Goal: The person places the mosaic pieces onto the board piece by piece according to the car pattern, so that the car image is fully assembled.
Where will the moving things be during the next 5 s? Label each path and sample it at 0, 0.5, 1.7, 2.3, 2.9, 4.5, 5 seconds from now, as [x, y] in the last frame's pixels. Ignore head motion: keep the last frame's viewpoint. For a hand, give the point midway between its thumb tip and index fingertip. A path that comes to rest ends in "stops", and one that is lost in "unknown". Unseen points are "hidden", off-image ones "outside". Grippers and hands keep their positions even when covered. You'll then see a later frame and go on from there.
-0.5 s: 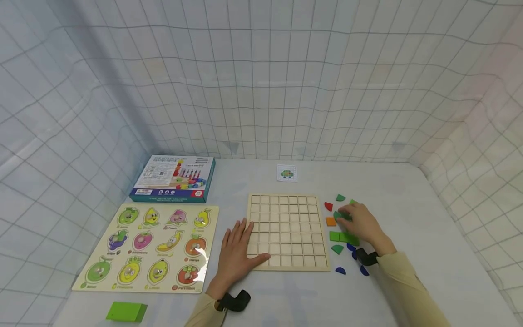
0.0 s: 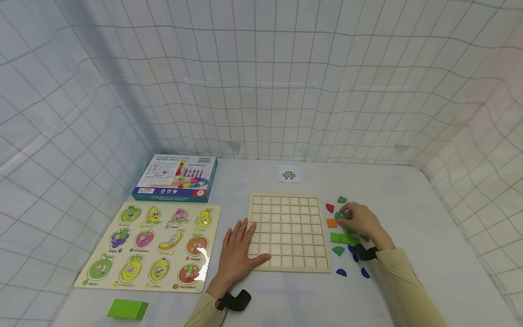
dark green quarter-circle tile: [339, 216] [339, 216] [338, 212] [337, 213] [329, 211] [276, 217] [276, 218]
right hand: [330, 217] [328, 217] [328, 216] [329, 216] [317, 215] [270, 216] [269, 215]

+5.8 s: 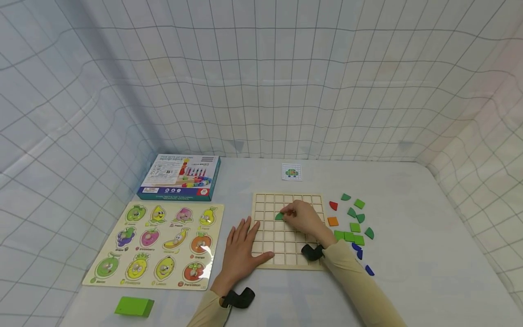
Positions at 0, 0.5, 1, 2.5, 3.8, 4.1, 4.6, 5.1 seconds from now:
light green square tile: [360, 203] [360, 203] hidden [361, 206] [363, 202] [341, 201] [304, 213] [291, 215]
right hand: [274, 216] [285, 216] [322, 206] [352, 205] [353, 201] [330, 202] [297, 213] [284, 214]

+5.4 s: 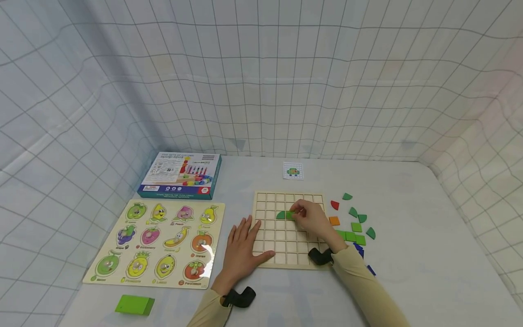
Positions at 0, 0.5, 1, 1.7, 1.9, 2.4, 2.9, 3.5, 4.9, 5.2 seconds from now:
right hand: [283, 214] [284, 214] [284, 215] [290, 219] [300, 217] [333, 211] [346, 214] [344, 213] [341, 212] [339, 213]

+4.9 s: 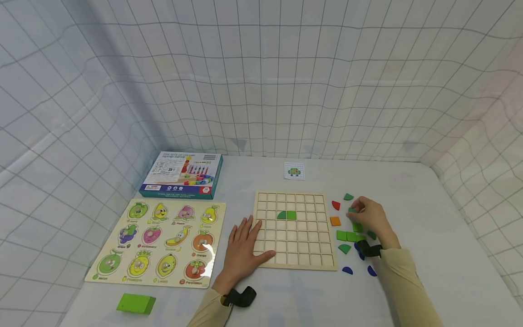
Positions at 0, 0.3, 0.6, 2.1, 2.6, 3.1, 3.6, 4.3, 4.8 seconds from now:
dark green quarter-circle tile: [352, 210] [353, 211] [348, 209] [315, 214] [304, 215] stops
right hand: [342, 212] [340, 213] [334, 211] [303, 214] [294, 216] [292, 214] [292, 215] [294, 218] [295, 221]

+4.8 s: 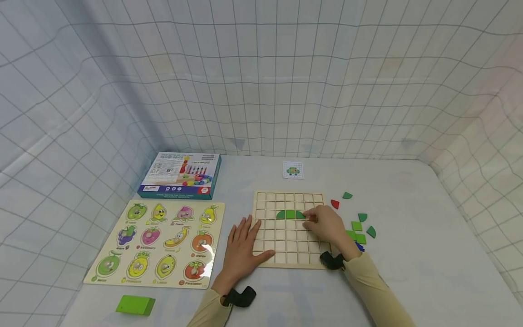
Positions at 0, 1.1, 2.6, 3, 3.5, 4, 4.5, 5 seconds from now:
dark green quarter-circle tile: [362, 217] [362, 217] [361, 216] [362, 216] [361, 214] [360, 213] [358, 211] [352, 210]
right hand: [295, 220] [348, 217] [352, 218] [356, 218] [353, 218] [352, 217] [349, 213] [343, 209]

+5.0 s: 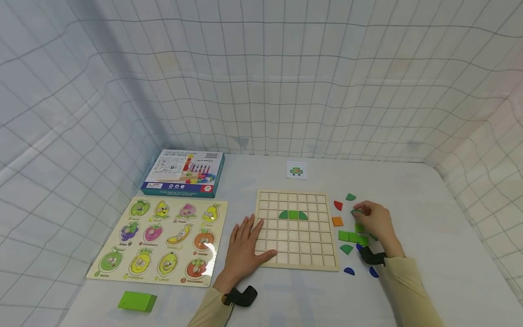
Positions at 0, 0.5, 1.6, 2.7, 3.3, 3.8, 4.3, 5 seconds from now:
dark green quarter-circle tile: [355, 212] [319, 215] [272, 225] stops
right hand: [346, 210] [311, 213] [264, 223] [264, 222] [285, 228] [330, 225] [351, 227] [348, 227]

